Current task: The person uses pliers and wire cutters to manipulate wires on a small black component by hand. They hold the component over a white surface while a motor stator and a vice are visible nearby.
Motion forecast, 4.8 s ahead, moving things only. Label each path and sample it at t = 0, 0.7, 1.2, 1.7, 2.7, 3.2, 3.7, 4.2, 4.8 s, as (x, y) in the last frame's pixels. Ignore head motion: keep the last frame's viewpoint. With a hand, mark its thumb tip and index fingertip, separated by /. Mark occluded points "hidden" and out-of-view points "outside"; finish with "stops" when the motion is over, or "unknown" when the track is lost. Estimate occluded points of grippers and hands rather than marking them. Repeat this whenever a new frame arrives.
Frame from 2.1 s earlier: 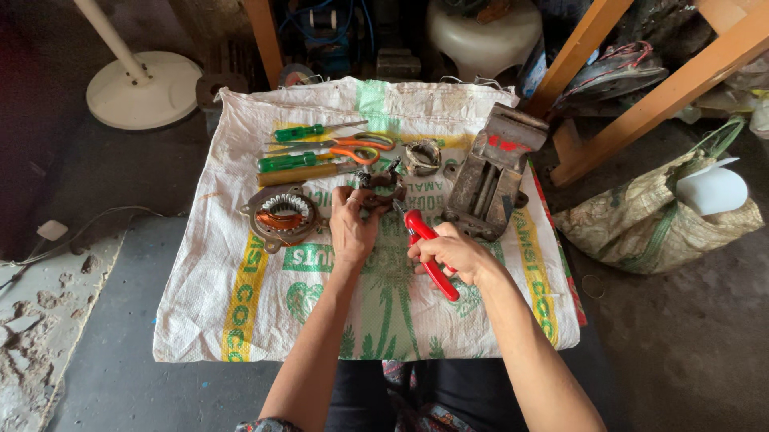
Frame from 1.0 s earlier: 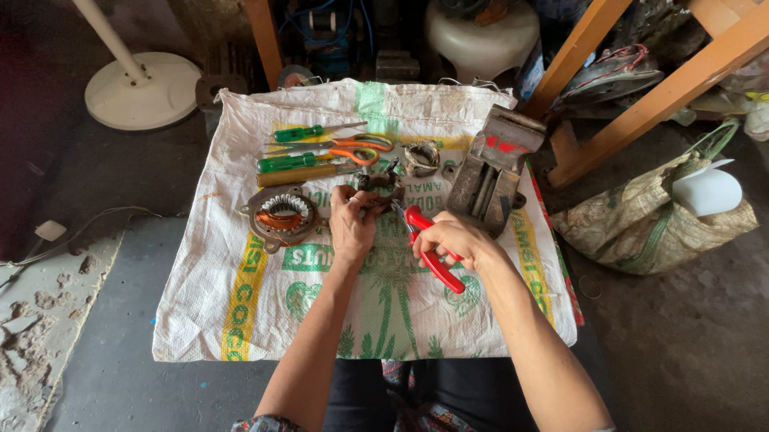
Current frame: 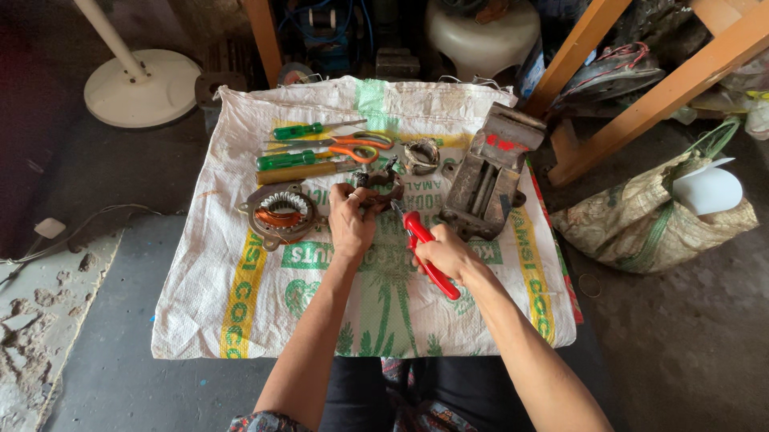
red-handled cutting pliers: (424, 245) (423, 247) (426, 248) (438, 223) (440, 224) (442, 218) (437, 222) (436, 232) (429, 249)
right hand: (423, 257)/(417, 254) (419, 262)/(420, 257) (428, 260)/(429, 255) (430, 237)/(433, 239) (450, 248)/(457, 222) (453, 236)/(459, 217) (445, 235)/(452, 221) (436, 252)/(431, 247) (427, 256)/(429, 250)

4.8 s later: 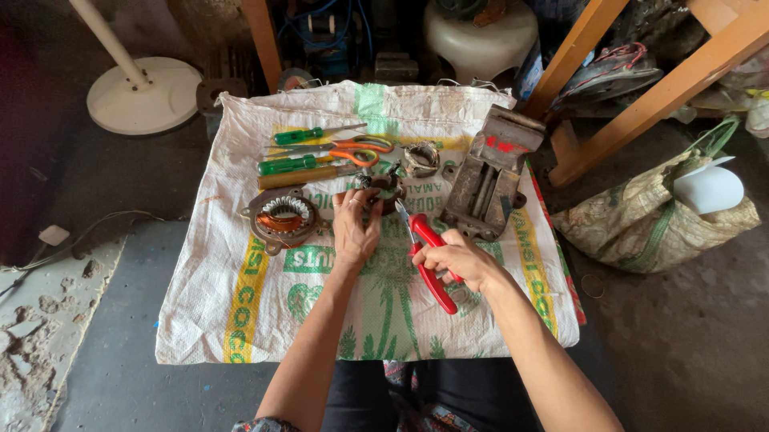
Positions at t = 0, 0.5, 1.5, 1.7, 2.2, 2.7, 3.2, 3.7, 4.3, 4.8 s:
red-handled cutting pliers: (429, 251) (427, 248) (427, 240) (425, 237) (428, 240) (426, 230) (431, 239) (432, 241) (423, 249) (424, 247)
left hand: (379, 204)/(377, 192) (383, 213)/(381, 196) (382, 210)/(383, 198) (383, 210)/(382, 200) (385, 209)/(382, 199) (387, 210)/(384, 199) (393, 208)/(392, 198) (378, 200)/(375, 193) (378, 210)/(370, 193) (381, 208)/(369, 194)

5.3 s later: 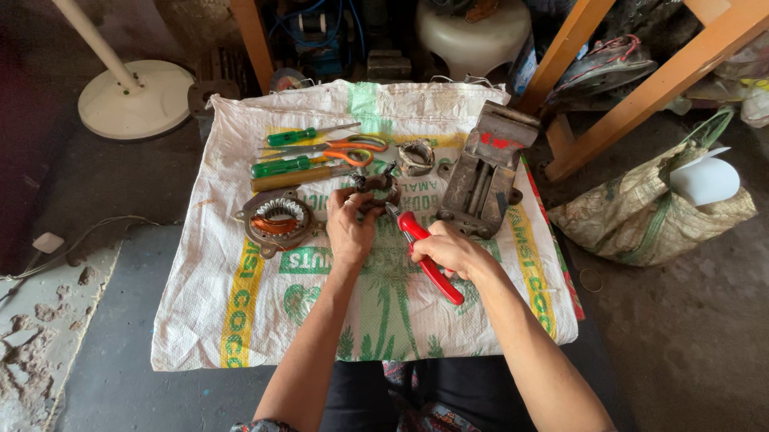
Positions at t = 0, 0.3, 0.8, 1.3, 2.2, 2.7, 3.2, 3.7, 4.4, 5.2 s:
right hand: (417, 255)/(426, 248) (418, 255)/(430, 252) (421, 256)/(429, 252) (418, 261)/(417, 260) (402, 253)/(413, 257) (404, 253)/(418, 255) (417, 235)/(416, 255) (420, 250)/(434, 231) (416, 251)/(422, 255) (404, 250)/(427, 258)

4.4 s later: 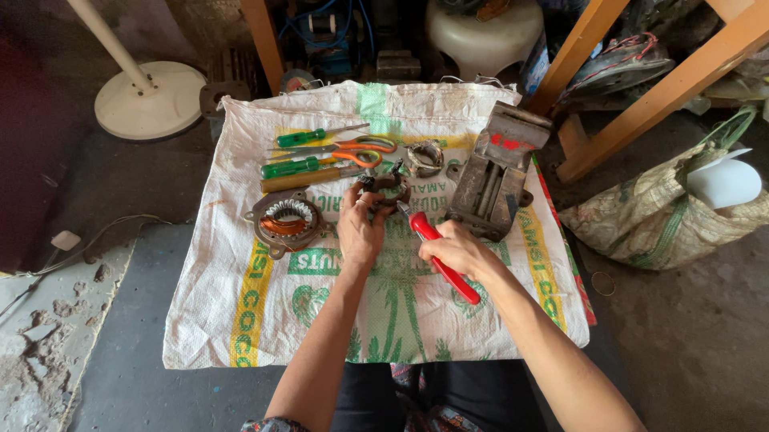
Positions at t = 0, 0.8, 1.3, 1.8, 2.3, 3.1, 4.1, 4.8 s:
red-handled cutting pliers: (435, 245) (439, 242) (439, 243) (440, 239) (425, 198) (433, 196) (422, 196) (418, 200)
left hand: (387, 210)/(379, 197) (386, 210)/(377, 196) (387, 209)/(377, 195) (387, 209)/(381, 193) (389, 210)/(379, 193) (404, 214)/(391, 183) (368, 203)/(366, 192) (392, 221)/(383, 189)
right hand: (425, 253)/(432, 257) (414, 252)/(437, 260) (415, 247)/(435, 255) (431, 253)/(430, 243) (408, 197)/(408, 187) (414, 192)/(428, 175) (413, 184)/(421, 182) (404, 187)/(412, 187)

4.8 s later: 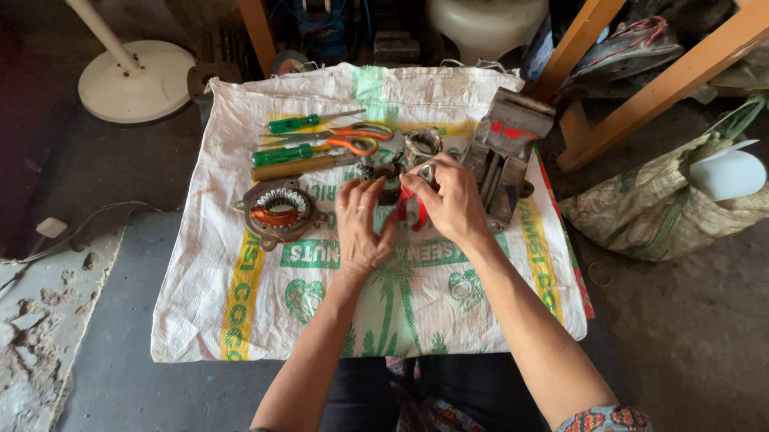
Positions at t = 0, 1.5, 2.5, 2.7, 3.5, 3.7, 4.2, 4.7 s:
red-handled cutting pliers: (417, 192) (433, 231) (433, 232) (416, 239) stops
left hand: (389, 214)/(380, 181) (383, 198)/(385, 185) (384, 200)/(387, 190) (383, 199)/(389, 188) (380, 192)/(380, 188) (380, 189)/(378, 184) (388, 197)/(389, 190) (379, 189)/(377, 186)
right hand: (402, 179)/(411, 179) (436, 251)/(430, 245) (431, 247)/(440, 254) (400, 238)/(429, 255) (412, 181)/(413, 176) (409, 182)/(410, 178) (410, 194)/(400, 184) (408, 191)/(406, 185)

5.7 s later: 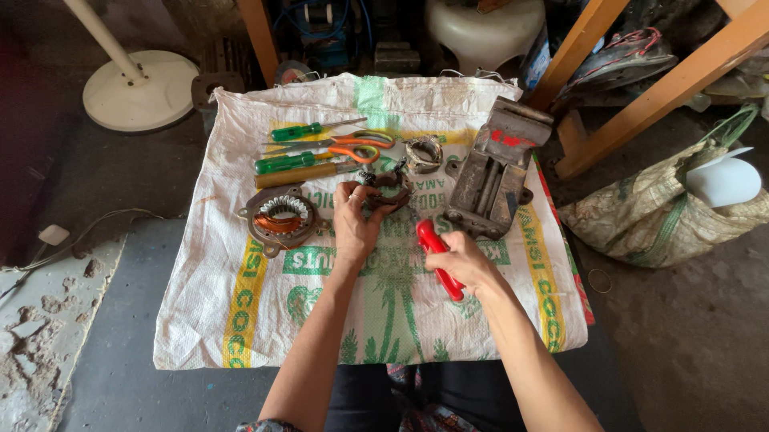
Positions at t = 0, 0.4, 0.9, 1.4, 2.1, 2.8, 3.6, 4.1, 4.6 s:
left hand: (390, 209)/(375, 193) (389, 210)/(376, 193) (388, 212)/(376, 193) (388, 211)/(375, 194) (386, 212)/(376, 197) (387, 212)/(376, 197) (389, 207)/(388, 193) (380, 210)/(392, 195) (383, 211)/(393, 199)
right hand: (429, 266)/(428, 256) (423, 258)/(418, 250) (423, 249)/(416, 245) (421, 247)/(415, 244) (421, 242)/(415, 243) (412, 245)/(424, 243) (438, 249)/(428, 248) (423, 261)/(445, 228) (410, 204)/(404, 198)

